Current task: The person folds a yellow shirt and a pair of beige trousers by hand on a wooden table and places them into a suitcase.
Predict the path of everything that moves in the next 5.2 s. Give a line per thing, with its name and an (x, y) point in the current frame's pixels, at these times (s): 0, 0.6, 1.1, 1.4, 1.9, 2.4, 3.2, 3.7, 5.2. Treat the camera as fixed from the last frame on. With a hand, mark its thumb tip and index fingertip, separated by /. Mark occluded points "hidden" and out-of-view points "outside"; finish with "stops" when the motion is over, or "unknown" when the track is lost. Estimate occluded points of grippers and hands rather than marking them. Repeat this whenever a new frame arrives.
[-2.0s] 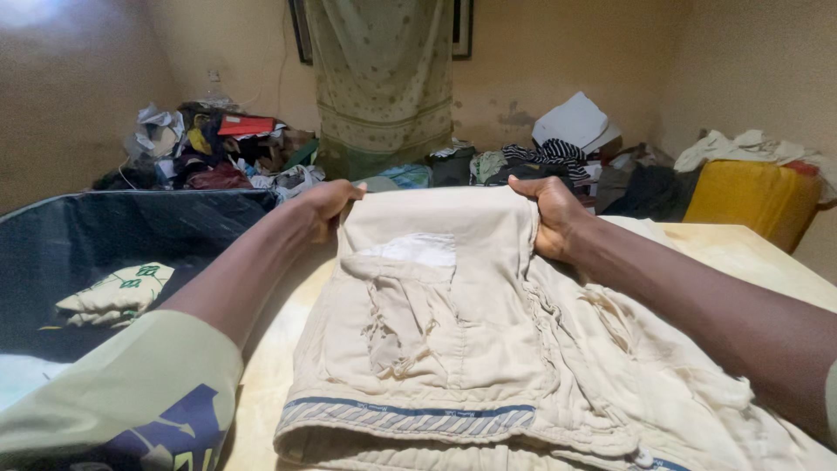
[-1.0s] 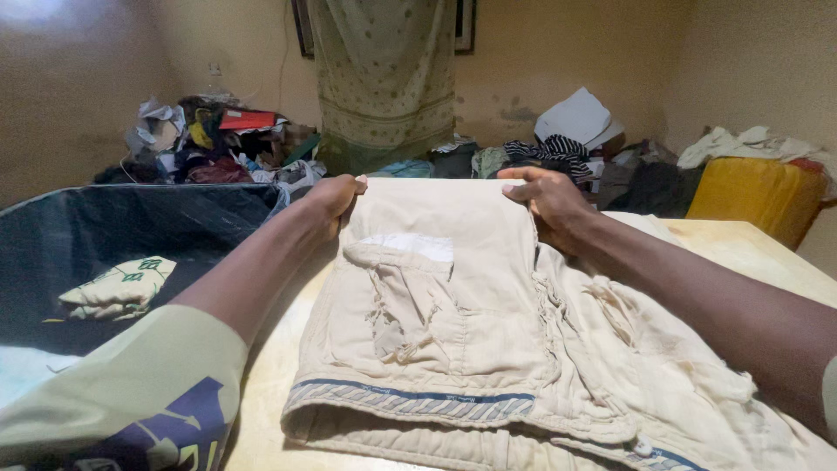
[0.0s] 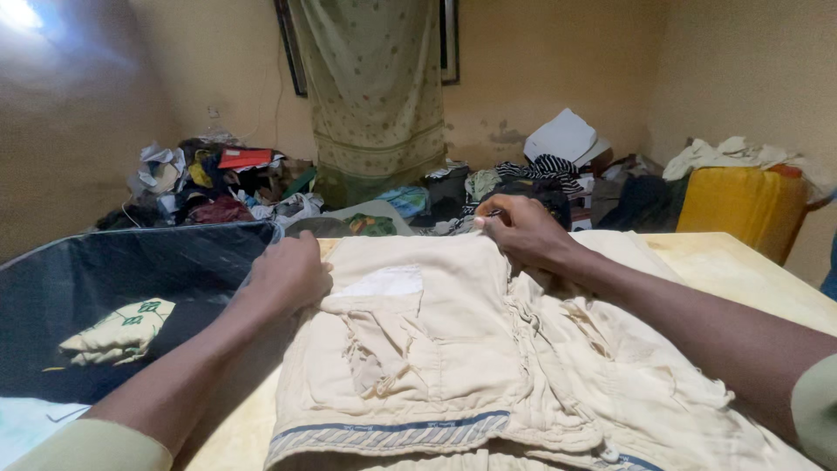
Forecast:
beige trousers: (497, 351) (517, 349) (536, 352) (535, 357) (531, 352) (536, 351) (537, 352) (540, 352) (533, 350)
left hand: (330, 267)/(304, 248) (348, 265)/(345, 260) (553, 251)/(522, 257) (528, 243)/(499, 256) (512, 209)/(506, 233) (514, 220)/(502, 237) (507, 230)/(518, 245) (508, 211)/(499, 237) (479, 234)/(485, 230)
right hand: (480, 227)/(483, 218) (600, 216)/(616, 209) (610, 239)/(642, 244) (608, 242)/(641, 243) (651, 215)/(658, 236) (645, 225)/(642, 228) (673, 206)/(672, 199) (657, 213)/(695, 236) (665, 226)/(667, 225)

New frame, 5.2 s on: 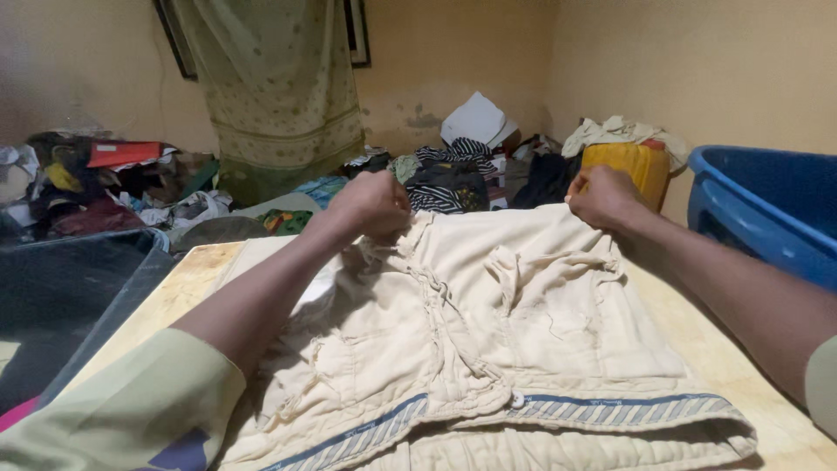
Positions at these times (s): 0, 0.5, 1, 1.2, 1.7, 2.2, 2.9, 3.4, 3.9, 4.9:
beige trousers: (464, 330) (462, 338) (495, 326) (518, 310) (412, 307) (406, 325) (405, 317) (403, 312) (406, 324) (402, 316)
left hand: (402, 222)/(409, 217) (652, 305)/(580, 306) (673, 280)/(640, 292) (597, 202)/(610, 217) (270, 299)/(273, 319) (277, 254)/(272, 278) (273, 214)/(279, 227) (272, 228)/(268, 225) (348, 233)/(342, 236) (321, 225)/(302, 192)
right hand: (572, 201)/(574, 200) (577, 191)/(566, 182) (601, 172)/(587, 143) (606, 136)/(588, 127) (337, 179)/(327, 160) (356, 217)/(356, 209) (415, 193)/(439, 211) (409, 207)/(407, 202) (428, 199)/(439, 204) (432, 161)/(445, 161)

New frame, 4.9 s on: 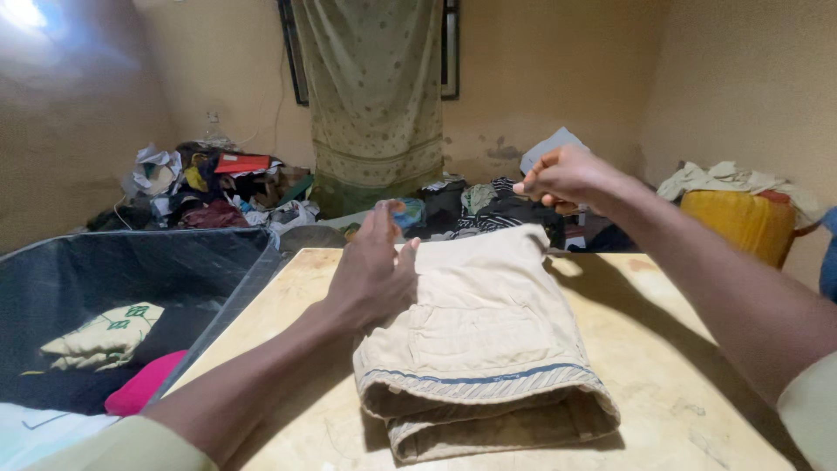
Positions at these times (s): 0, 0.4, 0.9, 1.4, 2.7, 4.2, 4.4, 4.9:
beige trousers: (481, 334) (465, 330) (450, 282) (457, 282) (458, 300) (471, 295) (471, 290) (456, 276)
left hand: (417, 239)/(403, 208) (380, 355)/(432, 313) (415, 380)/(454, 326) (398, 272)/(366, 225) (396, 275)/(396, 261) (522, 245)/(520, 258) (506, 225)/(508, 237) (461, 199)/(454, 223)
right hand: (517, 190)/(529, 191) (602, 354)/(500, 314) (510, 263)/(494, 271) (528, 269)/(530, 254) (512, 260)/(508, 262) (561, 256)/(552, 249) (564, 244)/(561, 248) (531, 277)/(539, 265)

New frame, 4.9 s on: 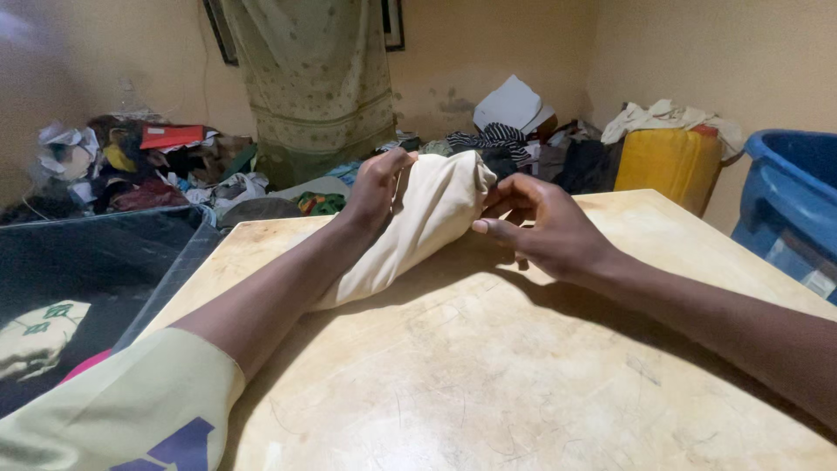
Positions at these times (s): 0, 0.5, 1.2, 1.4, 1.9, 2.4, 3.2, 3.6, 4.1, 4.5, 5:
beige trousers: (408, 235) (408, 227) (397, 227) (392, 220) (392, 224) (389, 237) (403, 253) (409, 253) (407, 258) (413, 263) (401, 270)
left hand: (407, 153)/(402, 180) (394, 156)/(397, 170) (357, 160)/(372, 167) (356, 157)/(393, 157) (365, 153)/(414, 152) (393, 134)/(389, 160) (440, 161)/(437, 156) (442, 163)/(443, 174) (446, 183)/(408, 220) (465, 190)/(423, 204) (450, 213)/(431, 202)
right hand: (483, 228)/(490, 215) (475, 214)/(465, 203) (448, 212)/(449, 210) (442, 223)/(444, 221) (457, 179)/(462, 171) (503, 206)/(503, 206) (433, 225)/(441, 213) (472, 230)/(443, 214) (475, 207)/(462, 216) (471, 228)/(464, 220) (437, 241)/(436, 211)

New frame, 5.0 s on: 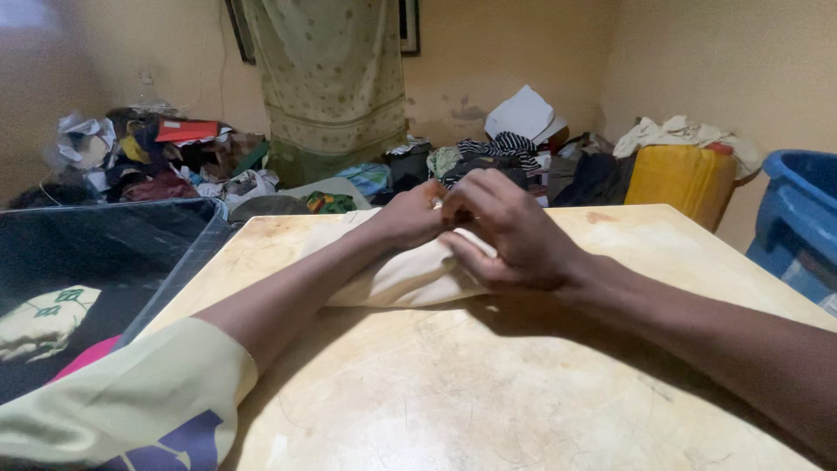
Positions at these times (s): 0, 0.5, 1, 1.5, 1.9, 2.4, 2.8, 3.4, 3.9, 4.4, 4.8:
beige trousers: (412, 268) (413, 260) (422, 223) (430, 238) (431, 240) (438, 220) (435, 240) (435, 241) (434, 224) (422, 241) (402, 240)
left hand: (464, 214)/(445, 202) (386, 304)/(411, 229) (354, 200)/(357, 172) (370, 213)/(355, 211) (378, 283)/(398, 193) (361, 212)/(366, 196) (362, 199)/(367, 216) (381, 289)/(401, 215) (357, 219)/(362, 192) (339, 200)/(368, 222) (328, 207)/(327, 241)
right hand: (451, 240)/(452, 211) (467, 279)/(432, 255) (493, 198)/(474, 196) (492, 198)/(490, 192) (488, 272)/(451, 208) (510, 225)/(461, 204) (498, 206)/(495, 196) (493, 269)/(460, 217) (502, 189)/(478, 191) (477, 206)/(479, 189) (448, 286)/(432, 225)

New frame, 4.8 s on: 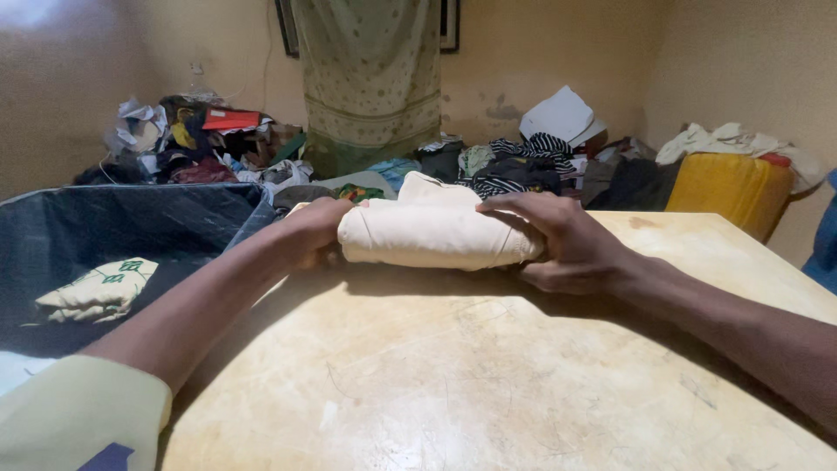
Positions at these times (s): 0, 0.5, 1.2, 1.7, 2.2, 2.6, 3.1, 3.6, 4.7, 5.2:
beige trousers: (442, 230) (459, 218) (454, 227) (453, 222) (461, 237) (458, 225) (450, 224) (458, 224) (207, 251) (78, 289)
left hand: (370, 195)/(366, 228) (386, 156)/(401, 173) (421, 223)/(398, 177) (414, 207)/(399, 179) (410, 218)/(408, 173) (395, 185)/(408, 165) (411, 192)/(433, 194) (419, 187)/(443, 195) (160, 224)/(194, 231) (52, 271)/(73, 267)
right hand: (488, 277)/(475, 216) (515, 206)/(516, 181) (508, 189)/(531, 205) (530, 176)/(543, 198) (535, 166)/(541, 193) (538, 167)/(540, 201) (503, 215)/(514, 232) (511, 210)/(537, 216) (225, 258)/(259, 216) (151, 297)/(150, 283)

